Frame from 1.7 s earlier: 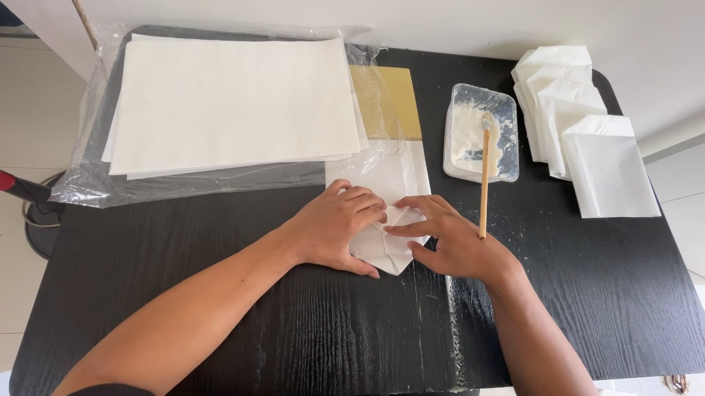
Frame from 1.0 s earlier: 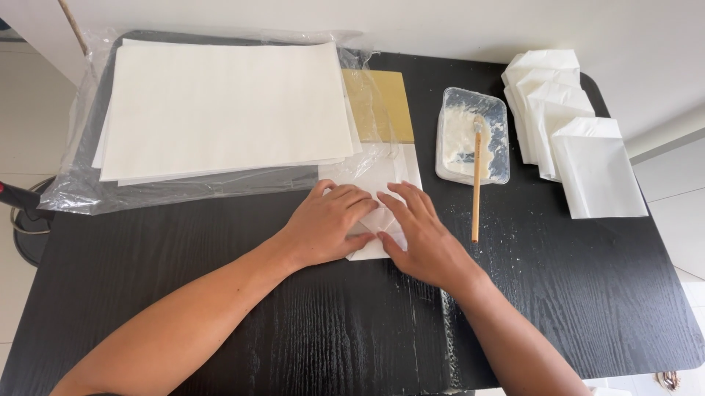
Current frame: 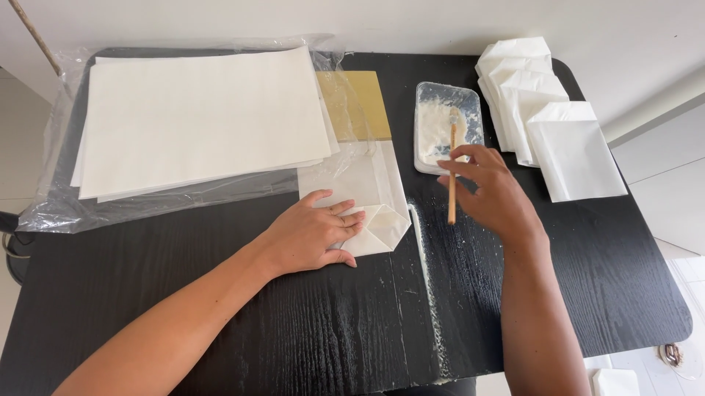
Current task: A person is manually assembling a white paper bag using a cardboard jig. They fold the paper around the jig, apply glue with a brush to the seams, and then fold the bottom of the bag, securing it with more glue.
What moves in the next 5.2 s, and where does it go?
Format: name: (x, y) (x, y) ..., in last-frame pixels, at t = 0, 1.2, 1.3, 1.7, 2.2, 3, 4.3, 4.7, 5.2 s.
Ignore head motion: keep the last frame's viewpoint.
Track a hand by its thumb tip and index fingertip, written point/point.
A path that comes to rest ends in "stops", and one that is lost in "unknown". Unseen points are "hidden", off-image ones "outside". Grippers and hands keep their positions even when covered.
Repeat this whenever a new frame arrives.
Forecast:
white paper bag: (355, 192) (354, 194) (355, 193) (347, 183) (347, 174) (345, 184) stops
yellow cardboard jig: (355, 110) (355, 110) (352, 110) (348, 101) (343, 96) (336, 95) stops
wooden glue brush: (453, 171) (570, 149) (569, 148) (555, 151) (518, 164) (461, 193) (468, 189) (481, 178) (477, 172)
left hand: (360, 265)/(360, 230) (362, 282)/(368, 222) (364, 265)/(365, 223) (354, 242)/(353, 210) (358, 242)/(349, 227) (356, 261)/(329, 245) (363, 262)/(353, 207) stops
right hand: (443, 182)/(436, 168) (591, 135)/(578, 138) (594, 137)/(573, 135) (571, 142)/(551, 133) (500, 168)/(484, 153) (416, 209)/(393, 209) (415, 207)/(404, 218) (452, 192)/(427, 205) (450, 190)/(424, 204)

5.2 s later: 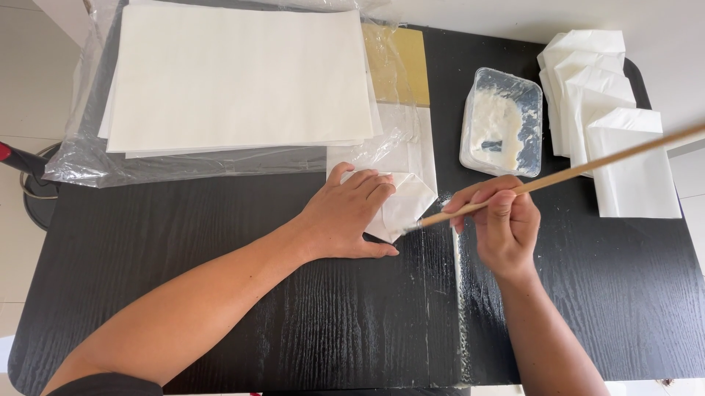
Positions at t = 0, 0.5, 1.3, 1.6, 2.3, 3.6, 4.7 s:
wooden glue brush: (551, 179) (529, 177) (551, 173) (523, 170) (561, 190) (558, 202) (551, 196)
left hand: (395, 255)/(391, 194) (391, 254)/(393, 194) (392, 255)/(392, 192) (391, 254)/(392, 193) (390, 253)/(394, 192) (393, 260)/(393, 193) (376, 247)/(392, 190)
right hand: (511, 193)/(475, 204) (491, 196)/(461, 211) (518, 179)/(491, 187) (484, 178)/(466, 193) (509, 194)/(479, 196) (528, 208)/(494, 208) (516, 200)/(477, 202)

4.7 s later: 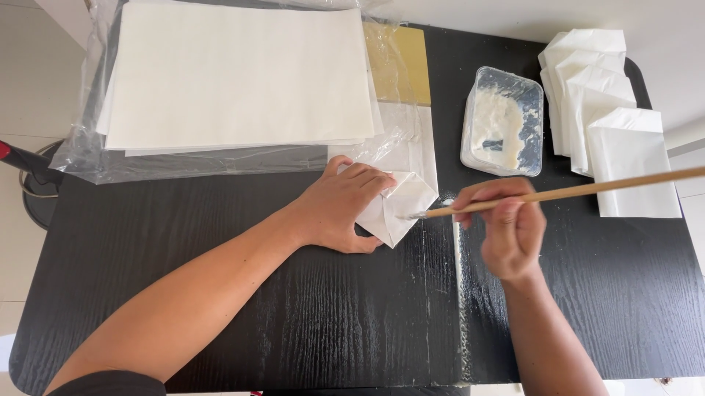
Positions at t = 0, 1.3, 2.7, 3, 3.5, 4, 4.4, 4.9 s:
wooden glue brush: (553, 195) (528, 192) (529, 207) (522, 199) (519, 200) (523, 200) (535, 204) (546, 197)
left hand: (378, 246)/(393, 189) (392, 273)/(395, 190) (383, 183)/(391, 178) (386, 184)/(391, 179) stops
right hand: (518, 199)/(479, 201) (480, 207)/(454, 221) (475, 210)/(452, 218) (466, 213)/(447, 225) (465, 208)/(445, 216) (468, 209)/(447, 217) (479, 206)/(456, 212) (480, 204)/(460, 213)

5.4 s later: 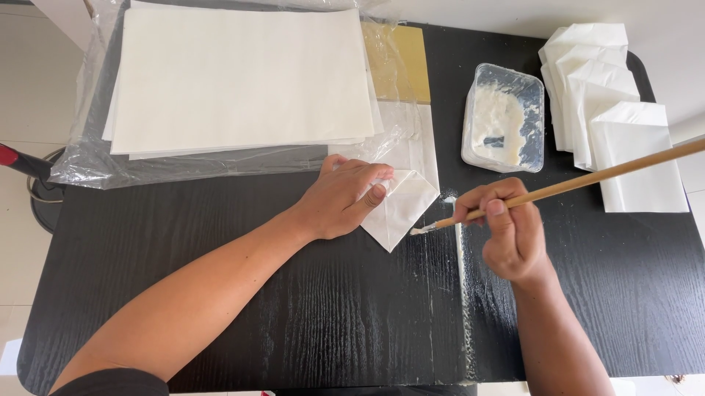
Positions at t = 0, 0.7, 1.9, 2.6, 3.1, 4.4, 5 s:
white paper bag: (397, 165) (392, 163) (389, 157) (384, 156) (383, 165) (369, 230) (368, 298)
yellow cardboard jig: (397, 68) (397, 68) (397, 68) (397, 68) (394, 72) (395, 131) (361, 188)
wooden glue brush: (560, 188) (570, 196) (557, 173) (503, 172) stops
left hand: (390, 184)/(392, 176) (395, 264)/(397, 178) (390, 221)/(391, 172) (385, 206)/(389, 163) (380, 199)/(374, 194) (365, 289)/(390, 199) (369, 365)/(389, 246)
right hand: (499, 200)/(478, 213) (518, 198)/(494, 210) (532, 147)/(532, 141) (562, 200)/(531, 144) (442, 287)/(446, 296) (399, 228)/(407, 186) (397, 215)/(418, 172)

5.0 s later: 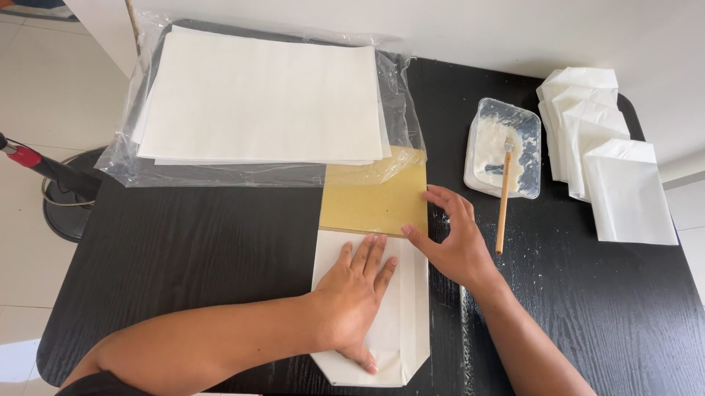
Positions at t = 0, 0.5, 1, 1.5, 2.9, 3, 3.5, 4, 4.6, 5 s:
white paper bag: (374, 308) (371, 326) (371, 328) (374, 329) (394, 348) (410, 323) (435, 288) (422, 290) (444, 290) (451, 334)
yellow cardboard jig: (374, 201) (371, 211) (373, 216) (376, 212) (378, 256) (380, 238) (390, 210) (378, 208) (366, 190) (371, 204)
left hand: (373, 373)/(396, 259) outside/(390, 281) outside/(393, 283) outside/(394, 281) (376, 169)/(337, 189) (360, 151)/(327, 175) (325, 122)/(326, 157) (311, 115)/(296, 157) (288, 102)/(282, 144) (309, 114)/(304, 157)
right hand: (406, 229)/(426, 191) (428, 211)/(447, 189) (438, 190)/(442, 172) (442, 161)/(452, 159) (455, 316)/(474, 289) (478, 312)/(474, 279) (432, 297)/(434, 300) (416, 312)/(416, 305) (462, 344)/(461, 343) (473, 381)/(518, 356)

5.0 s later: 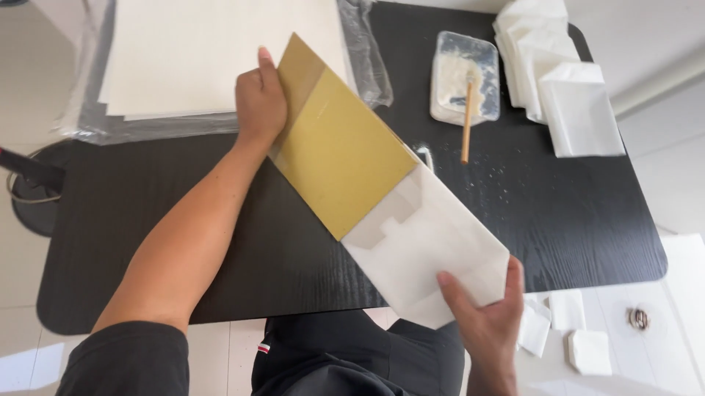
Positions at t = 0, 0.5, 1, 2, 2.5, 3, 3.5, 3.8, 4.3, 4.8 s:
white paper bag: (425, 247) (422, 249) (574, 285) (598, 138) (591, 132) stops
yellow cardboard jig: (339, 143) (329, 152) (303, 203) (316, 212) (296, 200) (314, 229) (327, 265) (343, 267) (336, 228) (341, 177)
left hand: (263, 52)/(266, 98) (261, 55)/(257, 101) (291, 79)/(269, 120) (334, 143)/(319, 137) (306, 264)/(255, 193) (324, 293)/(272, 212) (263, 250)/(266, 229) (304, 263)/(258, 217) (343, 256)/(302, 202) (346, 191)/(306, 145)
right hand: (444, 274)/(482, 250) (448, 280)/(490, 257) (624, 309)/(664, 281) (570, 95)/(575, 81) (674, 78)/(666, 81) (349, 284)/(359, 234) (392, 253)/(394, 221) (406, 252)/(410, 199) (356, 257)/(376, 209) (368, 249)/(384, 200)

